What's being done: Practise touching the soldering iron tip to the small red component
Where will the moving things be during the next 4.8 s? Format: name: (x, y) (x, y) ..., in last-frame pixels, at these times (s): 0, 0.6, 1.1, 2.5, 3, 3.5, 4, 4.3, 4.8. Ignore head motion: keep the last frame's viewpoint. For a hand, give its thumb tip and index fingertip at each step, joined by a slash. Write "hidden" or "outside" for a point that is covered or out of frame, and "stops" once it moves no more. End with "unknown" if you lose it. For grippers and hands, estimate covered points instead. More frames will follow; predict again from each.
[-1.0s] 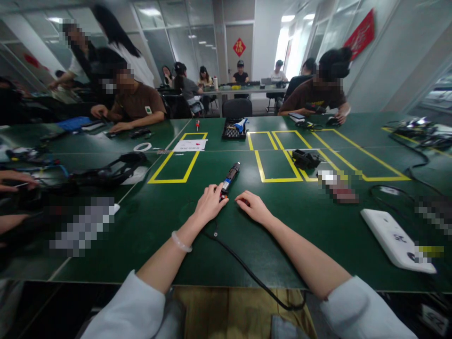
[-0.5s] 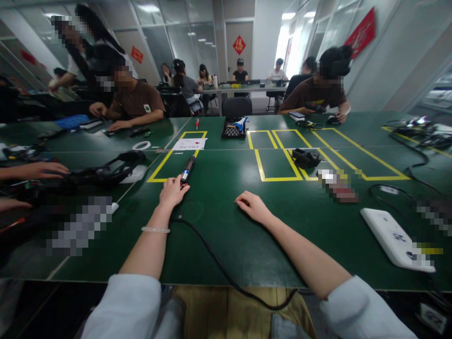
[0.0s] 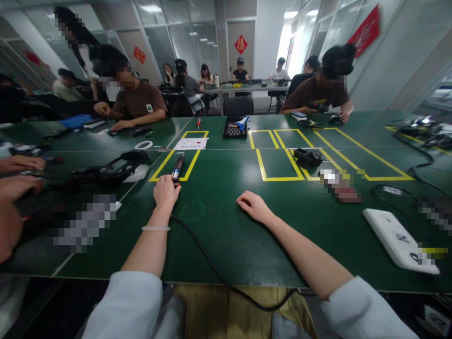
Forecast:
black and blue corded soldering iron: (177, 171) (175, 173) (175, 173) (176, 172) (176, 174) (193, 177) (232, 184) (237, 186) (238, 182)
left hand: (180, 186)/(174, 178) (226, 197)/(229, 195) (235, 202)/(239, 194) (182, 185)/(171, 179) (184, 186)/(175, 181) (199, 190)/(192, 181) (229, 204)/(230, 187) (234, 207)/(236, 189) (236, 201)/(234, 185)

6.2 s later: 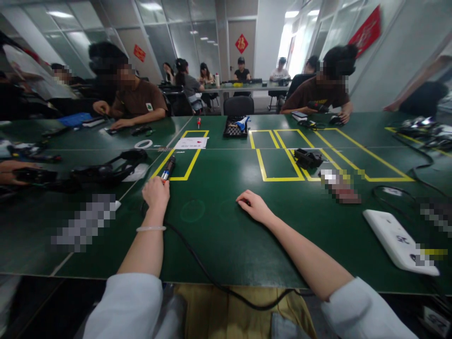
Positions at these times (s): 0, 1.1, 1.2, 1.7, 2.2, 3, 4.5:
black and blue corded soldering iron: (167, 171) (165, 174) (165, 174) (165, 174) (165, 174) (179, 175) (240, 184)
left hand: (168, 181)/(164, 182) (236, 198)/(238, 191) (235, 196)/(238, 190) (237, 200)/(238, 199) (181, 181)/(170, 173) (189, 189)/(180, 183) (236, 203)/(235, 187)

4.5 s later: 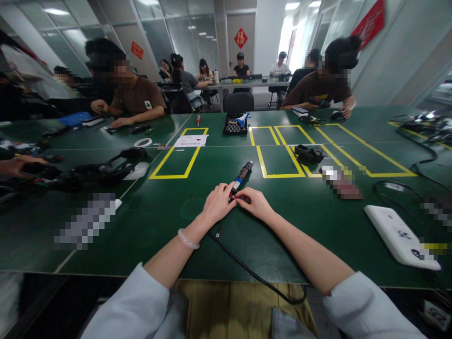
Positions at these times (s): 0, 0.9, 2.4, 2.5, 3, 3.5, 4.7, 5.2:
black and blue corded soldering iron: (239, 180) (168, 170) (167, 173) (167, 173) (167, 173) (167, 173) (203, 175) (236, 182)
left hand: (236, 200)/(235, 183) (174, 182)/(164, 175) (235, 202)/(238, 193) (236, 203)/(238, 194) (237, 201)/(239, 198) (232, 196)/(233, 195) (205, 191)/(201, 179) (230, 204)/(232, 186)

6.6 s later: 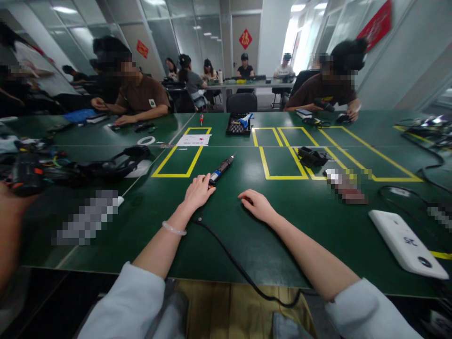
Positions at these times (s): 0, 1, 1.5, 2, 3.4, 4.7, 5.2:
black and blue corded soldering iron: (219, 172) (177, 170) (177, 170) (177, 170) (186, 169) (246, 184) (238, 178)
left hand: (215, 188)/(211, 175) (200, 178)/(200, 176) (238, 201)/(241, 189) (240, 203)/(243, 193) (190, 185)/(184, 179) (239, 204)/(241, 187) (230, 195)/(228, 179)

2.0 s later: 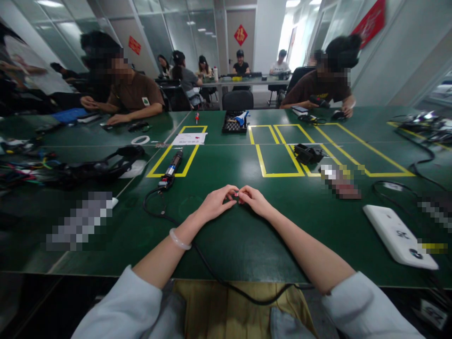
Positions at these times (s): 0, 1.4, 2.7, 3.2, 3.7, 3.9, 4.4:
black and blue corded soldering iron: (172, 169) (180, 169) (241, 183) (233, 176) (173, 168) (170, 169) (169, 169)
left hand: (236, 202)/(239, 192) (185, 185)/(179, 179) (235, 203)/(237, 185) (226, 194)/(224, 178) (176, 181)/(168, 175) (173, 182)/(164, 175) (191, 176)/(190, 174)

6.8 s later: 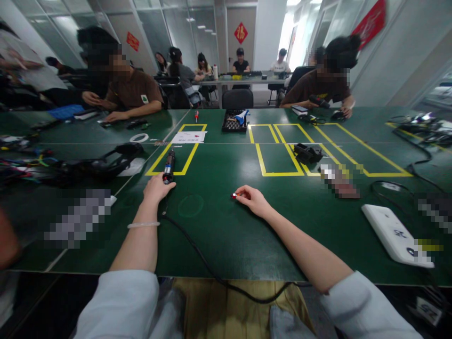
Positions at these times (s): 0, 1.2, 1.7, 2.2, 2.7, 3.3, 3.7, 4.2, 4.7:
black and blue corded soldering iron: (168, 168) (236, 181) (235, 178) (208, 168) (170, 167) stops
left hand: (176, 183)/(167, 176) (232, 203)/(233, 185) (234, 198)/(232, 181) (207, 185)/(202, 172) (174, 180)/(165, 173) (200, 179)/(201, 177) (233, 201)/(238, 192) (234, 201)/(238, 192) (221, 187)/(222, 186)

